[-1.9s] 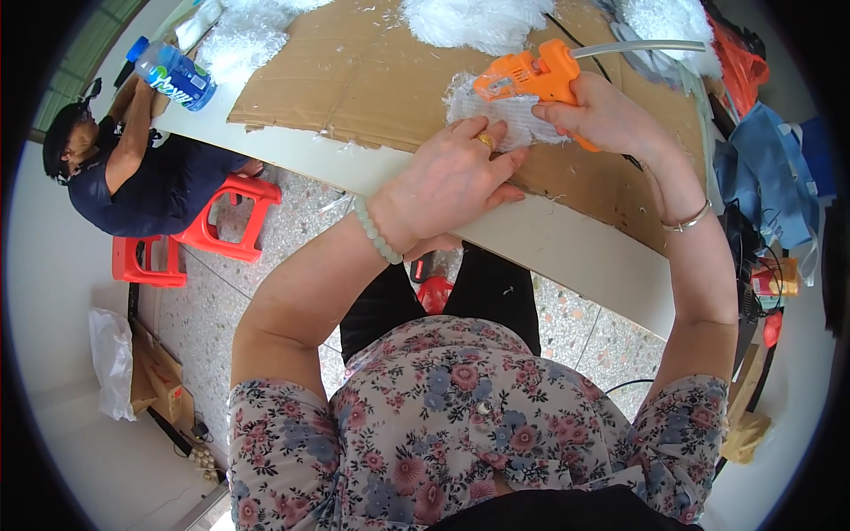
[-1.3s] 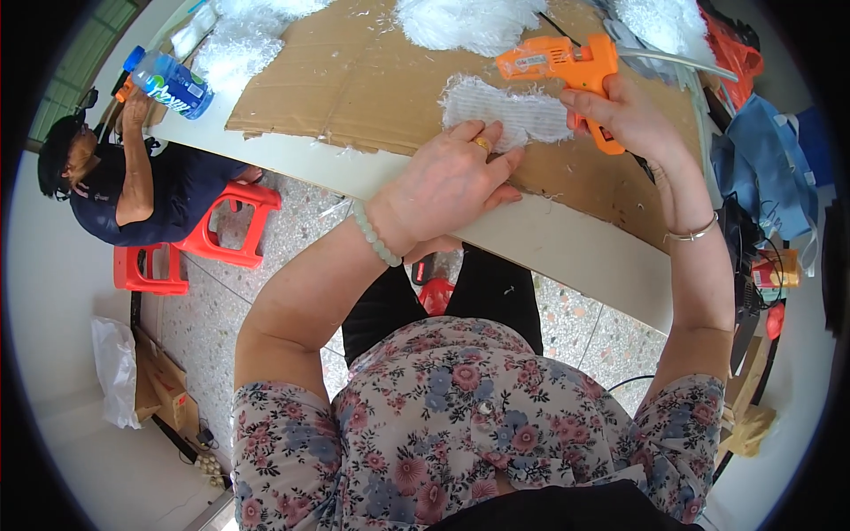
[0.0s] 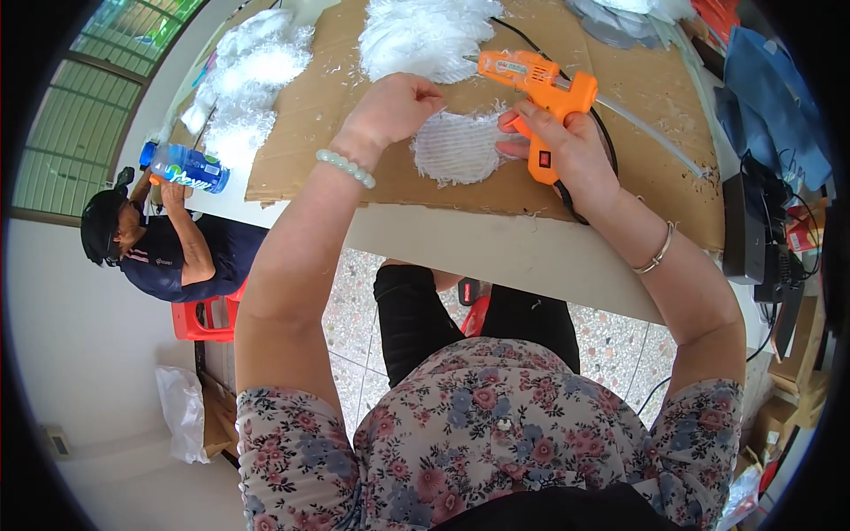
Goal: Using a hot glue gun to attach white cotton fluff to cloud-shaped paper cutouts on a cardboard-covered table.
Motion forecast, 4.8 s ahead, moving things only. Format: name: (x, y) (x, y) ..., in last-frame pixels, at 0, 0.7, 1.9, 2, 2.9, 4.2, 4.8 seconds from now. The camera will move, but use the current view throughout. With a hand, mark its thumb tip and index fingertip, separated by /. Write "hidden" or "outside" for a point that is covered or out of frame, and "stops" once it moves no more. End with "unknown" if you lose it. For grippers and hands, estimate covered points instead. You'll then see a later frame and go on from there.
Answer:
orange hot glue gun: (547, 88) (544, 89) (542, 89) (543, 88) (577, 83) (580, 81) (553, 60)
fluffy white cloud-shaped cutout: (461, 145) (462, 147) (468, 148) (466, 147) (480, 144) (515, 141) (517, 139)
left hand: (437, 104)/(433, 101) (438, 119)/(440, 118) (447, 131)/(454, 126) (447, 129)/(457, 123) (458, 122)/(458, 117) (501, 134)/(516, 124) (491, 139)/(500, 135)
right hand: (532, 105)/(513, 104) (522, 108)/(511, 110) (520, 109)/(511, 112) (519, 109)/(510, 111) (552, 91)/(540, 93) (554, 89)/(542, 93) (532, 77)/(517, 75)

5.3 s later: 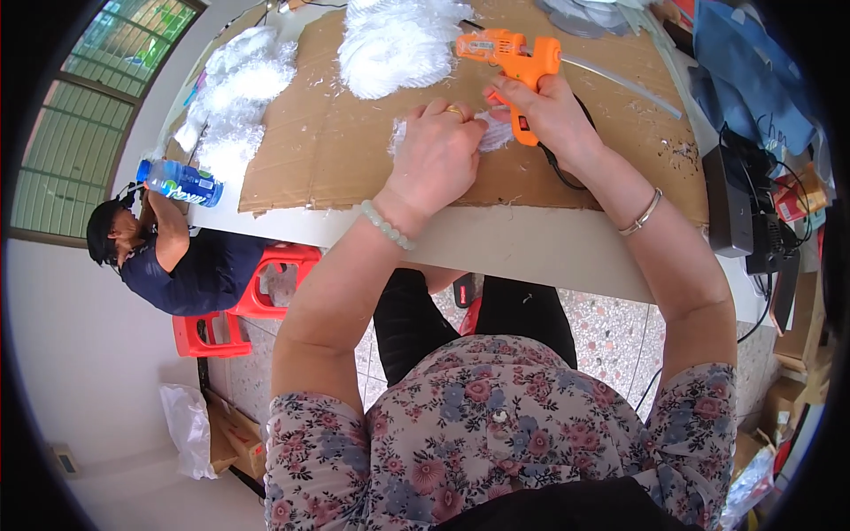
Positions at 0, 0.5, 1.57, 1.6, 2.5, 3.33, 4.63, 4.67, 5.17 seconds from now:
orange hot glue gun: (518, 58) (514, 68) (518, 72) (519, 72) (479, 119) (484, 116) (500, 112) (501, 109) (510, 88)
fluffy white cloud-shaped cutout: (489, 131) (448, 145) (449, 148) (449, 148) (440, 153) (447, 154) (444, 151) (444, 150) (452, 144)
left hand: (470, 142)/(482, 130) (403, 153)/(425, 141) (389, 131)/(408, 116) (390, 130)/(410, 116) (392, 144)/(397, 146) (393, 144)/(399, 143) (394, 144)/(396, 138) (394, 144)/(396, 138) (407, 139)/(408, 135)
right hand: (502, 76)/(495, 78) (499, 88)/(496, 91) (498, 93)/(495, 96) (499, 93)/(495, 96) (480, 159)/(478, 143) (486, 154)/(496, 147) (504, 142)/(507, 145) (504, 143)/(507, 146) (506, 113)/(502, 119)

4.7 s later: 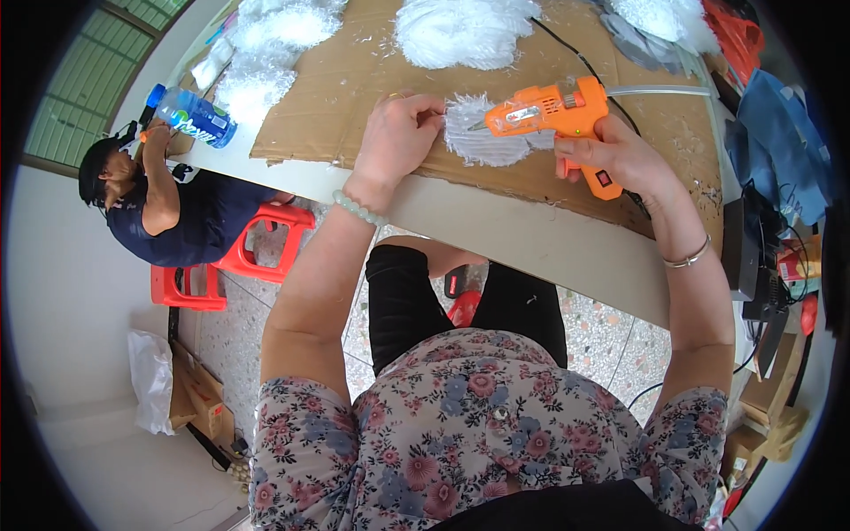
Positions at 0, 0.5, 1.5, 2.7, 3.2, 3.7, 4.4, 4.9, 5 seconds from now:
orange hot glue gun: (562, 112) (575, 94) (535, 120) (552, 127) (603, 115) (601, 125) (596, 133) stops
fluffy white cloud-shaped cutout: (487, 137) (498, 132) (486, 142) (482, 129) (503, 130) stops
left hand: (438, 118)/(441, 113) (455, 116)/(456, 113) (448, 138)/(449, 131) (460, 133)/(461, 129) (467, 114)/(458, 117) (480, 132)/(490, 131) (478, 131)/(491, 132) (471, 128)/(489, 130) (471, 127)/(489, 131)
right hand: (560, 144)/(557, 148) (567, 117)/(558, 120) (530, 158)/(539, 158) (555, 165)/(571, 169) (604, 155)/(605, 146) (602, 167)/(603, 154) (600, 174)/(595, 153) (597, 175)/(591, 146) (597, 177)/(589, 148)

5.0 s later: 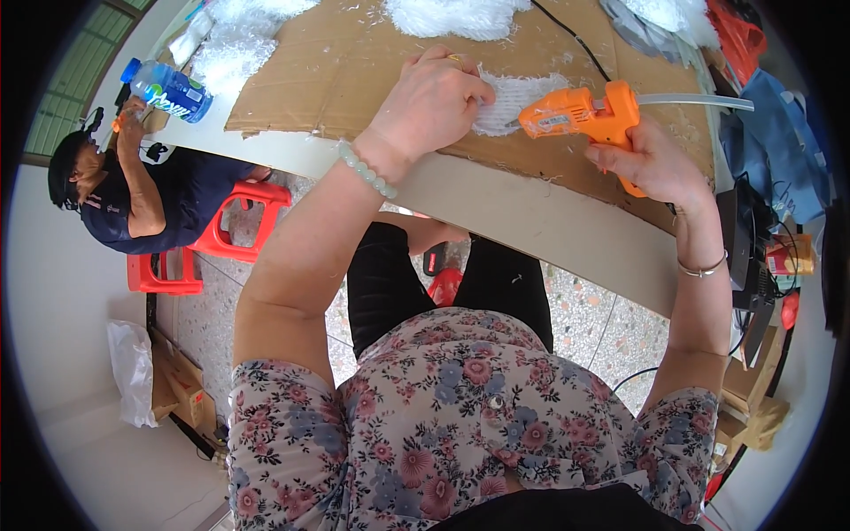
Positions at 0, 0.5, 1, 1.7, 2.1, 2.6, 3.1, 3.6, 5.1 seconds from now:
orange hot glue gun: (592, 114) (573, 114) (570, 111) (596, 48) (582, 58) (579, 52) (566, 54) (566, 54) (571, 58)
fluffy white cloud-shaped cutout: (505, 102) (502, 99) (499, 100) (507, 98) (508, 93) (501, 92) (484, 94) stops
left hand: (465, 98)/(483, 103) (463, 95)/(486, 99) (455, 93)/(485, 99) (493, 132)/(480, 108) (501, 126)/(497, 112) (482, 108)/(477, 96) (466, 111)/(457, 94) (469, 113)/(472, 110) (464, 110)/(462, 108)
right hand: (596, 156)/(588, 126) (575, 155)/(575, 138) (574, 158)/(577, 147) (582, 53)/(562, 52) (569, 58)/(549, 55) (561, 59)/(541, 55) (547, 63)/(528, 61) (549, 66)/(529, 63) (550, 70)/(527, 65)

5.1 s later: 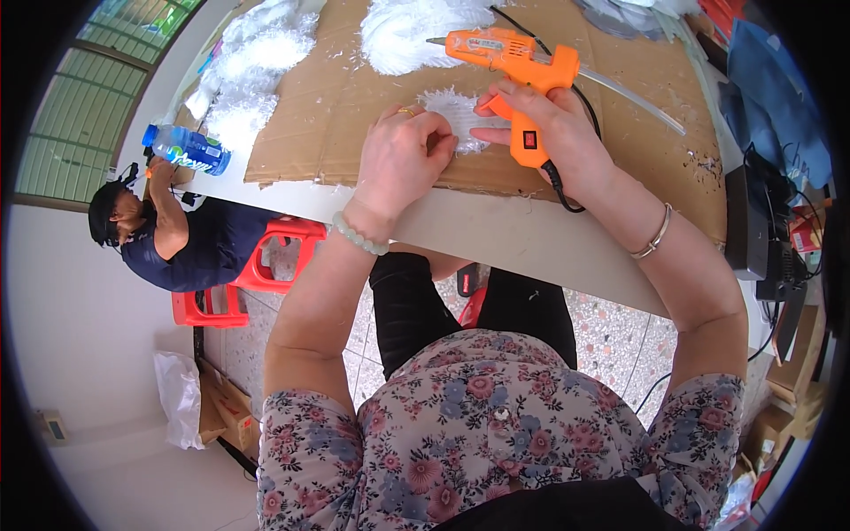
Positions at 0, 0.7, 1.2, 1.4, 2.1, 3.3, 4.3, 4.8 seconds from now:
orange hot glue gun: (529, 65) (521, 74) (520, 78) (520, 79) (517, 81) (518, 81) (558, 58) (564, 52)
fluffy white cloud-shaped cutout: (454, 119) (458, 118) (458, 114) (455, 114) (454, 114) (462, 115) (484, 122) (479, 115)
left hand: (445, 140)/(441, 139) (425, 122)/(425, 119) (458, 134)/(442, 130) (466, 148)/(444, 133) (458, 152)/(446, 143) (451, 138)/(449, 135) (456, 130)/(453, 129) (429, 101)/(429, 95)
right hand: (507, 85)/(489, 84) (502, 95)/(490, 95) (500, 96)/(486, 102) (499, 97)/(486, 106) (497, 101)/(486, 109) (499, 100)/(485, 105) (536, 72)/(526, 70) (544, 65)/(532, 67)

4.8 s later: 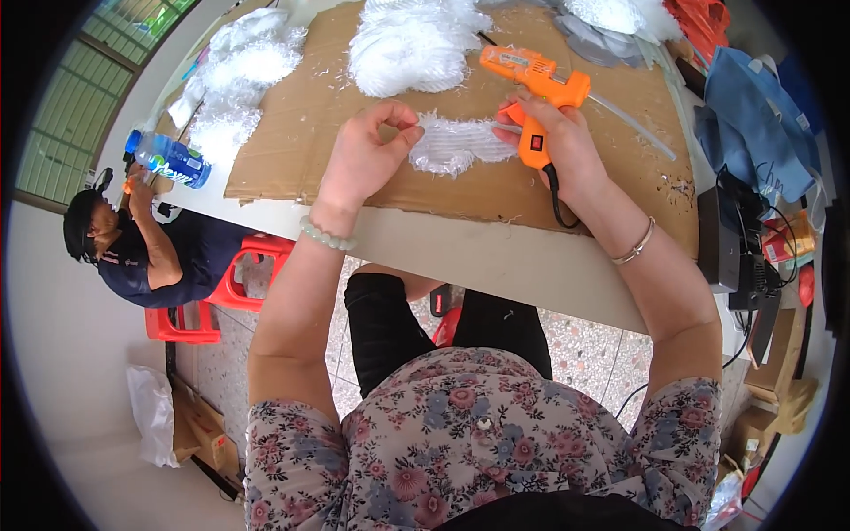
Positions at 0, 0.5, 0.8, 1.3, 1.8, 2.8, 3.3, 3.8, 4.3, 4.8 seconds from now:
left hand: (411, 127)/(411, 120) (388, 127)/(395, 100) (396, 129)/(413, 110) (406, 136)/(411, 135) (411, 137)/(411, 136) (429, 110)/(432, 101) (333, 126)/(337, 109) (321, 168)/(319, 159) (321, 171)/(324, 164) (324, 180)/(319, 161)

